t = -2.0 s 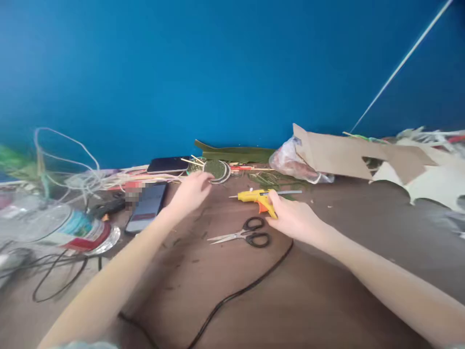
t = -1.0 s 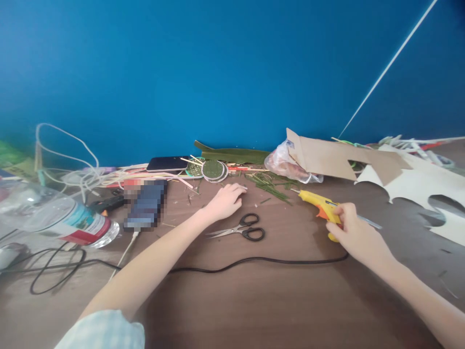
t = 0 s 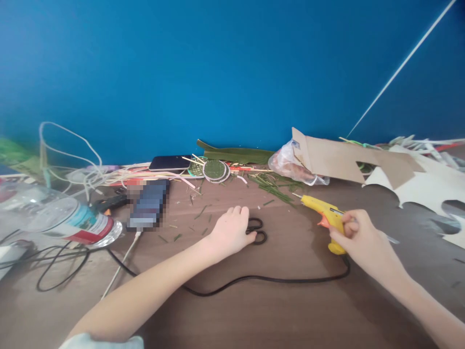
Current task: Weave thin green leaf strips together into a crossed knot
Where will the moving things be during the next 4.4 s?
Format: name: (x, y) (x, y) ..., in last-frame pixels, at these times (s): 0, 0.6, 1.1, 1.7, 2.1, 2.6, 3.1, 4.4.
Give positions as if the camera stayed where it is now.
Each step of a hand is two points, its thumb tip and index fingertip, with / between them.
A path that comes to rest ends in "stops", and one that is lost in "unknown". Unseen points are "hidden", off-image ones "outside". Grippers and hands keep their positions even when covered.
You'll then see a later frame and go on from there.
yellow hot glue gun: (327, 215) (242, 198) (191, 198) stops
black-handled scissors: (251, 232) (196, 186) (177, 152) (183, 153) (177, 159) (175, 173) (182, 177) (183, 182)
left hand: (250, 233)/(246, 222) (201, 178)/(194, 179) (182, 156)/(177, 156) (180, 149)/(177, 148) (176, 160)/(177, 159) (180, 174)/(181, 170) (183, 175)/(180, 167) (242, 242)/(247, 242)
right hand: (332, 229)/(345, 224) (250, 212)/(254, 202) (198, 214)/(199, 202) (234, 203)/(229, 197) (257, 201)/(253, 198) (268, 198)/(266, 199) (287, 189)/(286, 189) (244, 185)/(238, 190)

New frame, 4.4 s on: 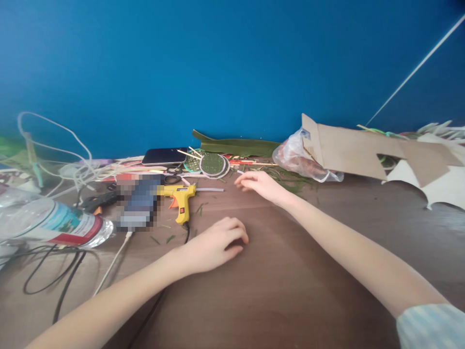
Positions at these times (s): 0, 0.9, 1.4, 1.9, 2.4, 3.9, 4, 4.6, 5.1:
yellow hot glue gun: (179, 197) (179, 197) (172, 193) (188, 191) (192, 187) (195, 193) stops
left hand: (239, 247)/(245, 247) (245, 237)/(252, 232) (194, 208)/(202, 197) (189, 218)/(209, 203) (193, 213)/(213, 196) (239, 234)/(251, 230) stops
right hand: (243, 182)/(237, 187) (281, 184)/(284, 186) (282, 179)/(283, 181) (281, 180)/(282, 182) (280, 178)/(283, 183) (260, 210)/(256, 203) (276, 190)/(275, 188) (283, 182)/(286, 186) (284, 185)/(286, 186)

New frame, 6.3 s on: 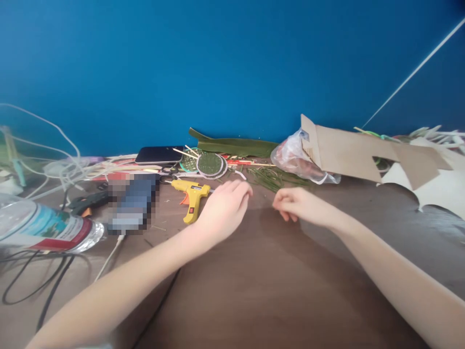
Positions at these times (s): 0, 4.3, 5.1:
thin green leaf strip: hidden (256, 175) (243, 226)
left hand: (244, 197)/(249, 200) (235, 247)/(261, 239) (250, 263)/(253, 238)
right hand: (275, 206)/(278, 210) (255, 176)/(259, 177) (261, 215)/(264, 217)

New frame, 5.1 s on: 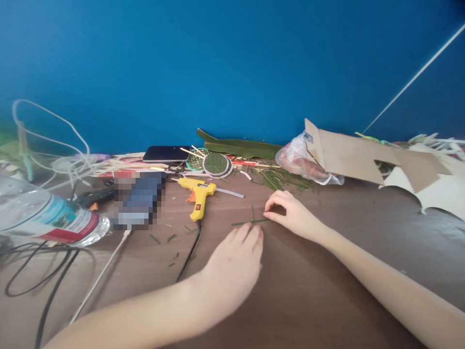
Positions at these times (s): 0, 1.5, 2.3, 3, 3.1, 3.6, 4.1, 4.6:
thin green leaf strip: hidden hidden hidden hidden hidden (256, 179) (266, 161) (270, 231)
right hand: (267, 213)/(271, 214) (269, 182)/(269, 183) (268, 174)/(272, 176) (269, 182)/(271, 185) (271, 178)/(272, 181) (256, 180)/(257, 181) (264, 154)/(267, 153) (259, 202)/(258, 197)

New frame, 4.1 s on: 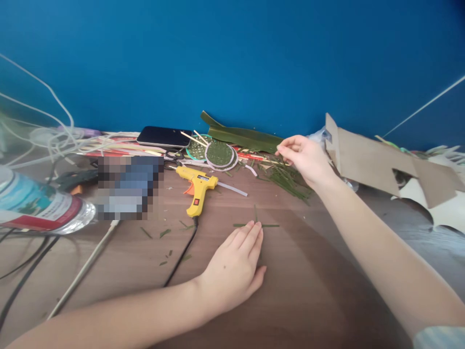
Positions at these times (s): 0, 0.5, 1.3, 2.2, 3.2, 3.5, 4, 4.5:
thin green leaf strip: (256, 215) (256, 214) (258, 216) (262, 228) (261, 228) (260, 229) (261, 223) (258, 217)
thin green leaf strip: (278, 157) (276, 236) (265, 236) (264, 237) (263, 236) (263, 236) (264, 237) (262, 232)
left hand: (262, 266)/(263, 234) (262, 265)/(263, 234) (254, 254)/(264, 239) (256, 251)/(266, 241) (254, 254)/(266, 245) (253, 253)/(264, 245) (256, 254)/(267, 237) (254, 251)/(264, 237)
right hand: (277, 149)/(281, 148) (267, 203)/(266, 197) (269, 228)/(261, 216) (266, 227)/(259, 220) (264, 228)/(256, 215) (264, 228)/(257, 215) (266, 228)/(256, 212) (294, 192)/(291, 189)

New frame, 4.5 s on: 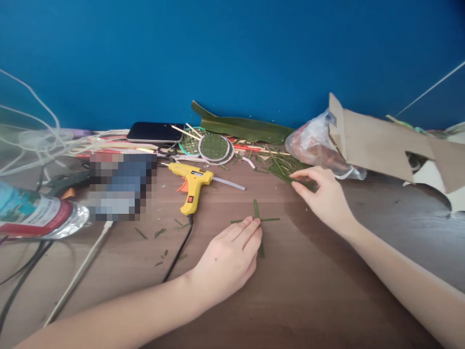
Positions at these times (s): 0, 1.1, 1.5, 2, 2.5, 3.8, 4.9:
thin green leaf strip: hidden (294, 184) (280, 185) (255, 187) (241, 188) (239, 182) (232, 214)
right hand: (294, 184)/(290, 181) (294, 182)/(294, 186) (281, 197)/(280, 198) (269, 197)/(267, 201) (256, 195)/(255, 201) (257, 192)/(256, 199) (253, 214)/(252, 221)

